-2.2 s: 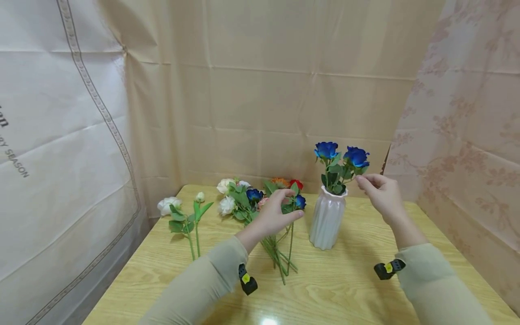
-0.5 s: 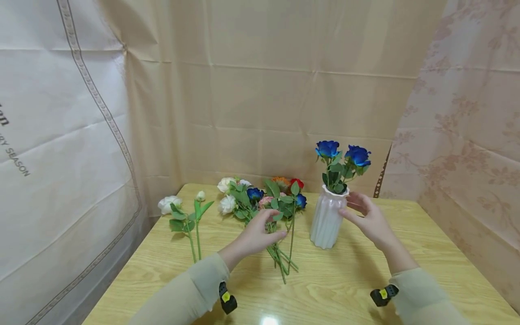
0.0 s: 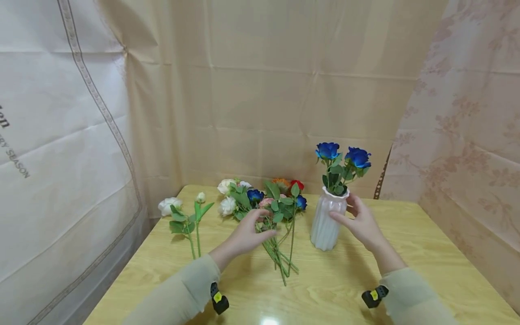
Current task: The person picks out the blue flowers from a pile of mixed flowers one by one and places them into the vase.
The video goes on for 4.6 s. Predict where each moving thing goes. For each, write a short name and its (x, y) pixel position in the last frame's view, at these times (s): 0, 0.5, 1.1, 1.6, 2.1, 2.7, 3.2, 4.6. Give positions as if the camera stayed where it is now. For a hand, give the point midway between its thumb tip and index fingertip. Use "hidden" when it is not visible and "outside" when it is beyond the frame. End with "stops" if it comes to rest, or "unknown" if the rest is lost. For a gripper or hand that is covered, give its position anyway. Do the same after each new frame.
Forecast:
white ruffled flower: (237, 213) (237, 213) (237, 213) (237, 213) (237, 213) (234, 208) (224, 205) (221, 207)
pink rose: (266, 205) (266, 205) (266, 205) (266, 205) (266, 205) (268, 217) stops
left hand: (274, 221) (264, 213) (258, 196) (260, 192) (272, 197) (261, 211) (247, 211) (267, 230)

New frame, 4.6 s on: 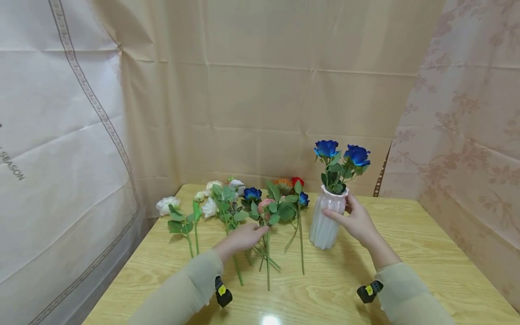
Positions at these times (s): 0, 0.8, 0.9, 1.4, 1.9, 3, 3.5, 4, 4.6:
white ruffled flower: (213, 211) (191, 221) stops
cream rose: (225, 209) (211, 213) stops
left hand: (266, 229) (252, 250) (253, 251) (248, 252) (256, 244) (254, 215) (253, 188) (252, 189) (254, 208)

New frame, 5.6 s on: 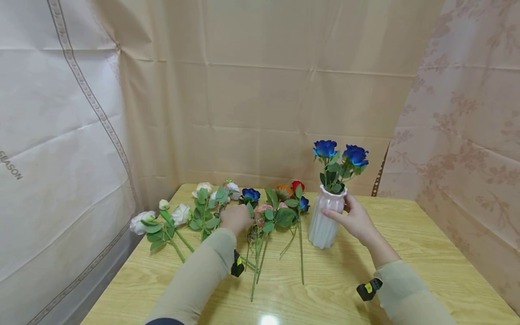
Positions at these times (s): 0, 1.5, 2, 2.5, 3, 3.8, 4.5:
blue rose: (249, 204) (246, 206) (247, 205) (248, 195) (248, 183) (252, 179) (250, 187)
left hand: (252, 223) (241, 222) (241, 223) (242, 213) (244, 200) (255, 195) (253, 204)

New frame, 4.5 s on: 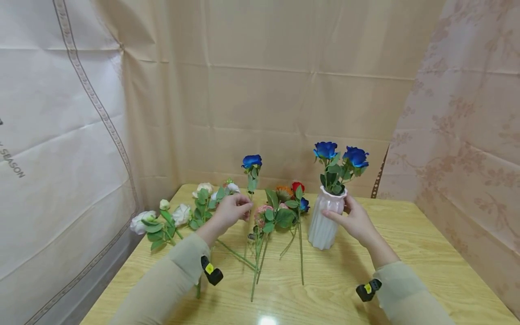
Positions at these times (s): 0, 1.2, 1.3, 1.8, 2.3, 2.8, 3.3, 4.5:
blue rose: (251, 188) (250, 188) (250, 188) (251, 185) (257, 186) (271, 188) (282, 191) (301, 201)
left hand: (254, 204) (251, 205) (251, 204) (252, 202) (257, 203) (268, 208) (277, 213) (298, 224)
right hand: (330, 200) (337, 197) (338, 196) (350, 190) (343, 192) (328, 198) (313, 204) (301, 213)

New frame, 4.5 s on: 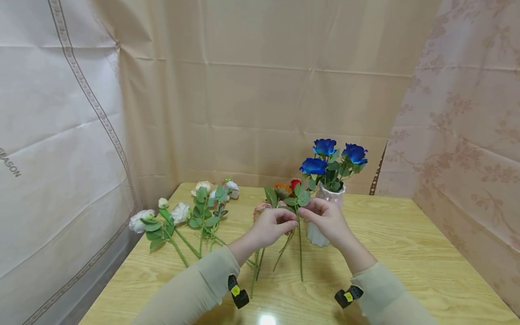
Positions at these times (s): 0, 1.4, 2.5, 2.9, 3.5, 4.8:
blue rose: (301, 199) (321, 188) (367, 150) (381, 136) (397, 127) (402, 129)
left hand: (298, 221) (282, 217) (300, 196) (303, 186) (310, 175) (314, 185)
right hand: (301, 211) (316, 200) (359, 163) (369, 148) (385, 134) (390, 135)

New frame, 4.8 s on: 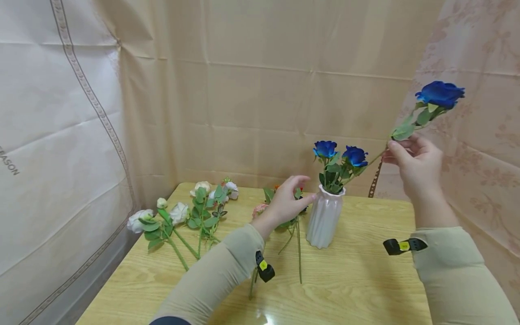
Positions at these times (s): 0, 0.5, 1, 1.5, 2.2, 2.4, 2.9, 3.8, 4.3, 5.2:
blue rose: (403, 132) (400, 137) (385, 147) (368, 157) (361, 169) (361, 171) stops
left hand: (314, 187) (315, 190) (314, 197) (311, 204) (303, 214) (302, 216) (304, 214) (311, 219) (304, 220) (290, 206)
right hand: (391, 138) (388, 145) (373, 156) (360, 167) (347, 185) (346, 189) (348, 189) (348, 201) (340, 204) (330, 200)

